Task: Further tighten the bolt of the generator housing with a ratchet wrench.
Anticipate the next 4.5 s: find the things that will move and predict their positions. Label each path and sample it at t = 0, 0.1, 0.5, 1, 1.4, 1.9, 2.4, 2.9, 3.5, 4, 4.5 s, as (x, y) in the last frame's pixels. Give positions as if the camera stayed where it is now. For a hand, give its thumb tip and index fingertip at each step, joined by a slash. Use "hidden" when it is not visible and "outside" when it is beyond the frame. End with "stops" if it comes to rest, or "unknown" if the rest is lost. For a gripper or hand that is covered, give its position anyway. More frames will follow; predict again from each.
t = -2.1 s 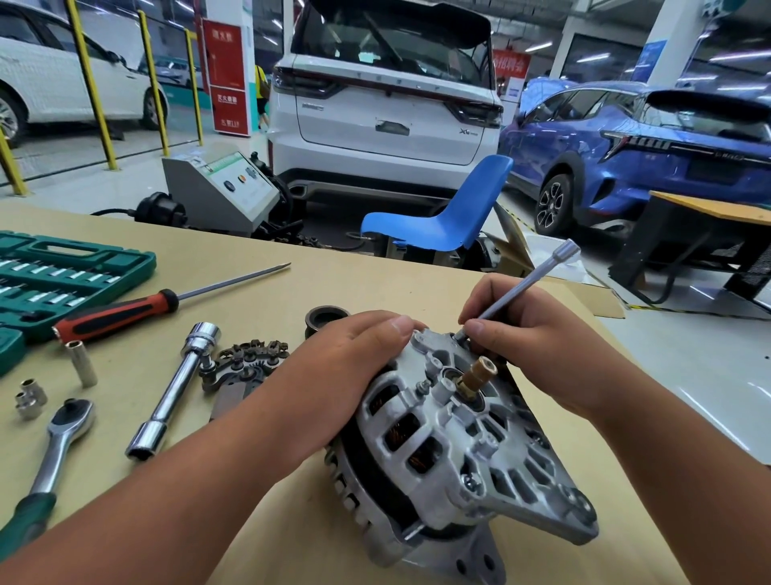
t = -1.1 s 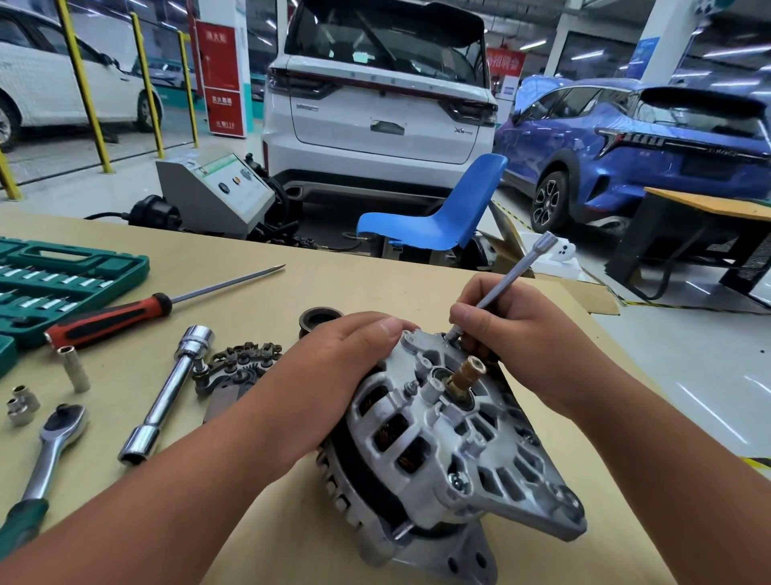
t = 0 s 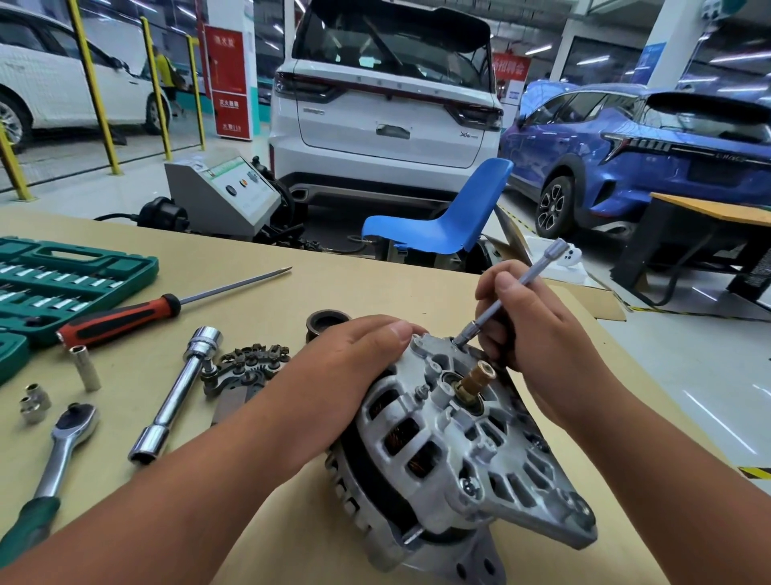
right hand: (500, 280)/(482, 304) (504, 284)/(488, 299) (547, 221)/(522, 264) (553, 234)/(522, 246) (528, 246)/(500, 255) (508, 258)/(504, 283) (507, 266)/(507, 292) (509, 265)/(489, 287) (513, 268)/(478, 278) (509, 266)/(489, 291) (502, 261)/(514, 308)

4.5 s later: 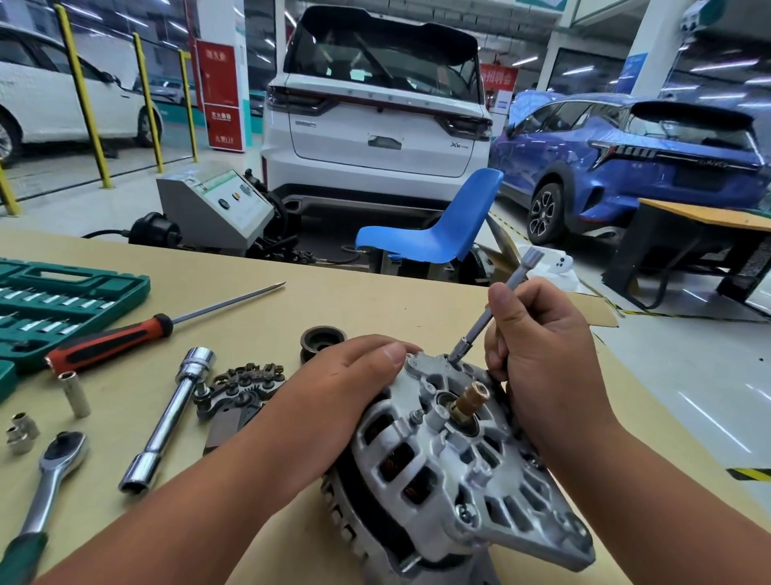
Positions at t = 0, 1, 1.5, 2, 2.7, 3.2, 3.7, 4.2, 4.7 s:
silver socket extension bar: (492, 309) (351, 257) hidden hidden (395, 312) (384, 311) (473, 289) (504, 309) (513, 317)
green-handled ratchet wrench: (33, 522) (33, 522) (30, 568) (250, 275) (555, 336) (535, 332) (625, 294) (570, 249) (584, 250)
silver alternator housing: (448, 466) (418, 463) (418, 463) (418, 463) (418, 463) (418, 463) (418, 463) (444, 465) (450, 471)
left hand: (397, 351)/(429, 360) (365, 306)/(388, 313) unknown
right hand: (493, 280)/(506, 325) (303, 225)/(338, 252) outside/(17, 489) (208, 234)/(195, 213) (483, 213)/(496, 324) (456, 231)/(487, 338) (510, 238)/(530, 252) (517, 267)/(540, 273) (529, 274)/(545, 271)

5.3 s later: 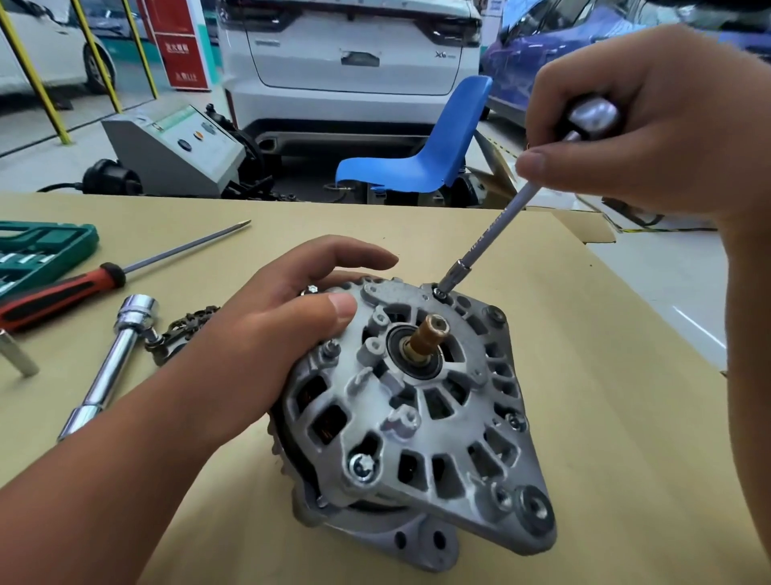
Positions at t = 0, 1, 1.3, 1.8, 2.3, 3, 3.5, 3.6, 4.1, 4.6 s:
silver socket extension bar: (498, 227) (501, 219) (500, 218) (499, 217) (487, 218) (430, 225) (450, 175) (455, 174) (430, 226) (433, 226)
green-handled ratchet wrench: (594, 117) (587, 112) (590, 108) (576, 117) (557, 129) (518, 123) (525, 123) (544, 125) (546, 144) (607, 158)
silver alternator housing: (400, 410) (400, 409) (400, 409) (403, 407) (412, 399) (404, 392) stops
left hand: (341, 318)/(388, 269) (344, 319)/(387, 272) (342, 315)/(389, 272) (344, 317)/(390, 273) (353, 310)/(392, 282) (478, 187)/(459, 197) (445, 187)/(449, 208) (447, 188)/(451, 207) (443, 184)/(452, 214) (449, 191)/(458, 215)
right hand: (514, 161)/(541, 159) (512, 158)/(543, 163) (513, 153)/(541, 158) (540, 166)/(530, 148) (508, 136)/(512, 159) (476, 127)/(459, 95) (486, 124)/(467, 120) (498, 128)/(473, 99) (530, 141)/(480, 115) (554, 155)/(471, 65)

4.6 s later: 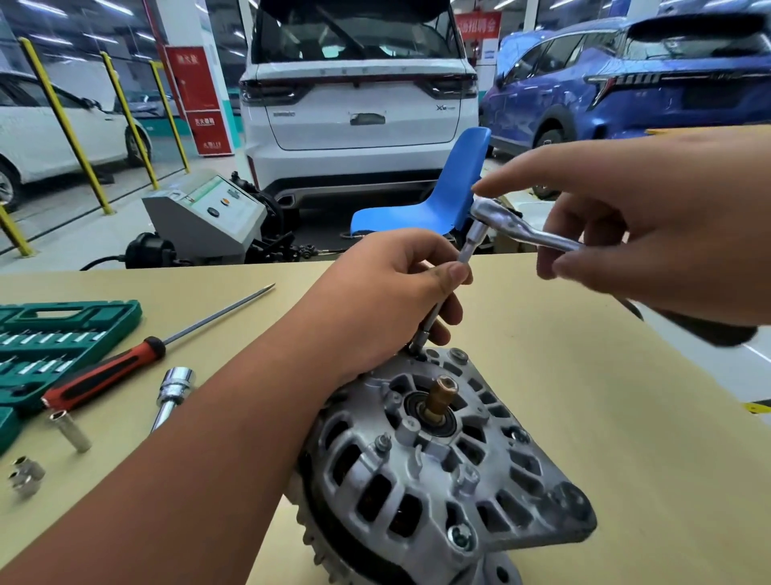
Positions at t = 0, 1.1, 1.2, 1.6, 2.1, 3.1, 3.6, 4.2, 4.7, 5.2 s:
silver socket extension bar: (440, 304) (433, 309) (435, 310) (436, 309) (447, 257) (433, 252) (422, 254) (440, 263) (444, 263) (435, 259)
green-handled ratchet wrench: (584, 251) (537, 227) (578, 252) (540, 225) (558, 233) (545, 213) (547, 202) (553, 238) (558, 245) (512, 230)
left hand: (452, 266)/(463, 287) (451, 267)/(453, 296) (455, 271)/(454, 299) (451, 272)/(453, 298) (450, 269)/(453, 297) (435, 261)/(442, 288) (427, 260)/(439, 286) (439, 274)/(460, 296) (446, 273)/(462, 296) (438, 270)/(453, 294)
right hand: (538, 249)/(459, 179) (517, 220)/(480, 198) (523, 197)/(468, 176) (518, 234)/(463, 152) (517, 239)/(466, 192) (533, 220)/(532, 237) (546, 230)/(526, 226) (531, 225)/(460, 145) (458, 251)/(440, 187) (493, 228)/(490, 224)

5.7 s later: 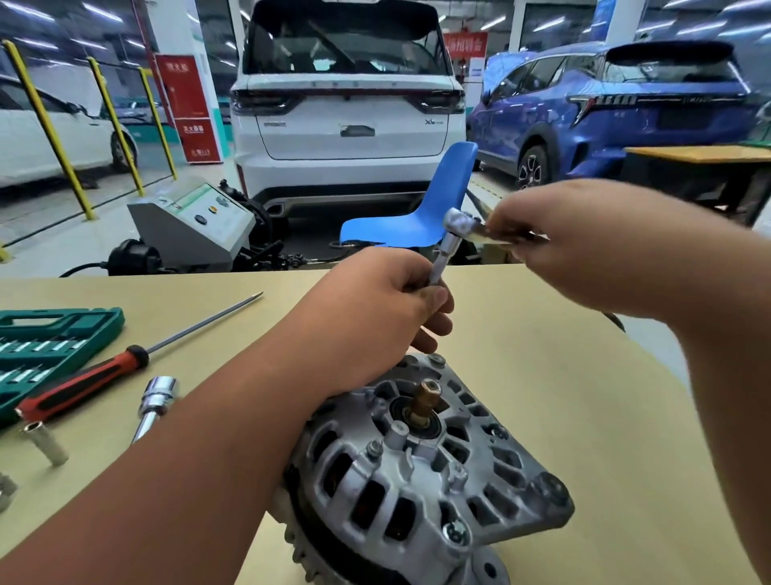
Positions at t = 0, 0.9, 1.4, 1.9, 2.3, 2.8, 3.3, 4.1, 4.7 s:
silver socket extension bar: (434, 276) (424, 270) (427, 275) (419, 269) (417, 269) (422, 271) (424, 271) (420, 271) (426, 275)
green-handled ratchet wrench: (512, 235) (504, 234) (513, 235) (513, 230) (515, 237) (538, 250) (528, 248) (508, 236) (533, 258)
left hand: (433, 287)/(446, 314) (425, 282)/(442, 305) (427, 285)/(442, 308) (419, 281)/(438, 301) (416, 280)/(437, 299) (422, 284)/(439, 307) (428, 285)/(443, 303) (423, 287)/(443, 306) (422, 285)/(441, 305)
right hand: (518, 229)/(491, 236) (486, 222)/(465, 218) (505, 238)/(502, 254) (492, 252)/(434, 201) (494, 246)/(514, 260) (572, 209)/(537, 156) (447, 239)/(428, 164) (549, 239)/(454, 183) (533, 216)/(465, 243)

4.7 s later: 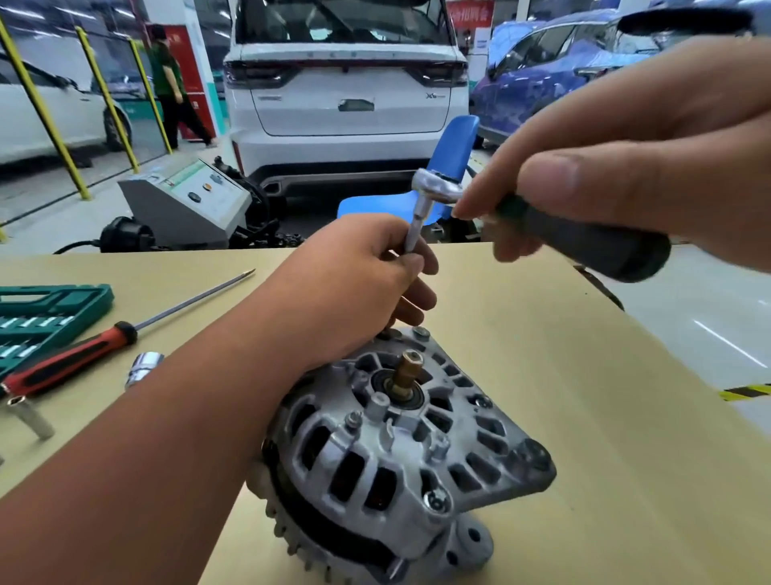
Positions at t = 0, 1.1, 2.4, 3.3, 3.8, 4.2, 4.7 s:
silver socket extension bar: (411, 242) (414, 267) (443, 285) (476, 296) (461, 288) stops
green-handled ratchet wrench: (518, 212) (455, 193) (469, 192) (536, 214) (486, 193) (520, 206) (494, 192)
silver alternator housing: (392, 440) (392, 440) (395, 460) (397, 475) (405, 466) (410, 470) (409, 472)
left hand: (411, 258)/(430, 278) (354, 217)/(392, 254) (327, 375)/(369, 349) (339, 371)/(386, 347) (332, 383)/(374, 349) (341, 387)/(380, 350) (339, 380)/(381, 346)
right hand: (514, 156)/(447, 201) (441, 187)/(416, 187) (422, 179)/(418, 189) (479, 181)/(476, 210) (434, 190)/(460, 209) (459, 176)/(461, 202) (432, 186)/(467, 220)

